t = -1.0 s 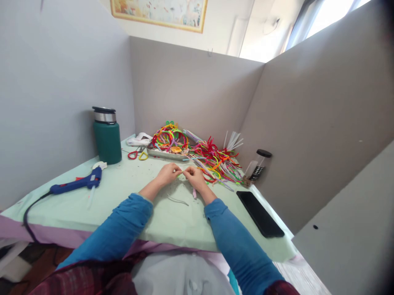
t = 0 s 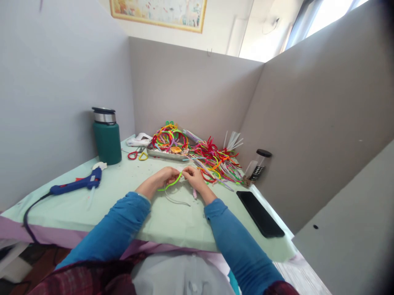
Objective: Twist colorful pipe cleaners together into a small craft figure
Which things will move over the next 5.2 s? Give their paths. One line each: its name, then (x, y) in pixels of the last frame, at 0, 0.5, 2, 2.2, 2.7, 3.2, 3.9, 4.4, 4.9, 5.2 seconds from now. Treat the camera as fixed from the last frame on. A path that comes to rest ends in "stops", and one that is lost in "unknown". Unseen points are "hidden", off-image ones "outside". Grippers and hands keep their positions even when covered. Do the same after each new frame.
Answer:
lime green pipe cleaner: (172, 184) (173, 186) (173, 164) (173, 165) (173, 166) (174, 166) (174, 164) (174, 163) (177, 160) (178, 160)

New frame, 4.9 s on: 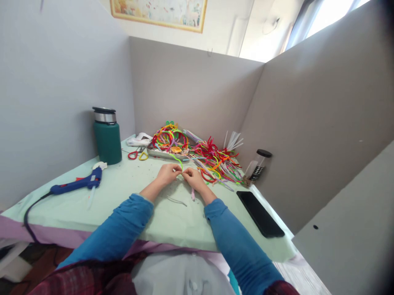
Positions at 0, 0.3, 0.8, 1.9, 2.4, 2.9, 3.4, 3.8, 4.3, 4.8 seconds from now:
lime green pipe cleaner: (177, 160) (179, 161) (177, 165) hidden (181, 174) (175, 182) (173, 184) (175, 184) (176, 182) (175, 178)

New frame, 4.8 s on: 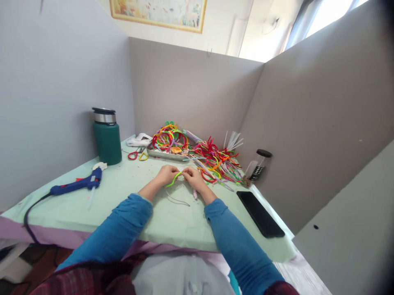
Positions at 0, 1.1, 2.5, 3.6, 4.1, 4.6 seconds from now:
lime green pipe cleaner: (175, 178) (174, 164) (174, 168) (175, 162) hidden hidden

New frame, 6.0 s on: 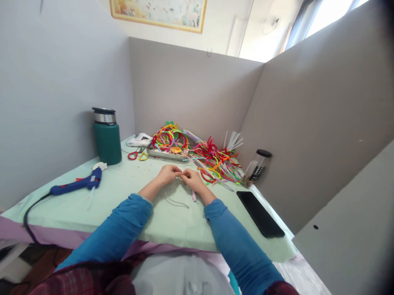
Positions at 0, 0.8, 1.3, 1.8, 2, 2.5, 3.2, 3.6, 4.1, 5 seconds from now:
lime green pipe cleaner: hidden hidden hidden (180, 174) (180, 173) (181, 173) (181, 174) hidden hidden (174, 182)

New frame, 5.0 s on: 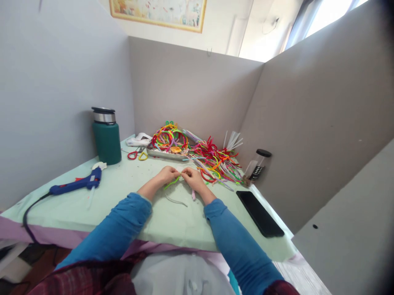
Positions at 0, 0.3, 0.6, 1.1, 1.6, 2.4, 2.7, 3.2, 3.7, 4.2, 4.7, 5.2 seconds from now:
lime green pipe cleaner: (174, 182) (173, 182) (174, 182) (177, 182) (180, 173) (178, 163) (178, 163) (178, 165) (178, 168) (177, 167) (176, 166) (179, 164)

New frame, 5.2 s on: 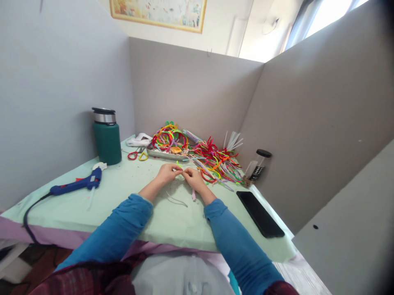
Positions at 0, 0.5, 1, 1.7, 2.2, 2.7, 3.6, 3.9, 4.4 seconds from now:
lime green pipe cleaner: (179, 165) (180, 169) (181, 172) hidden hidden (183, 170) (181, 180) (179, 181) (178, 184)

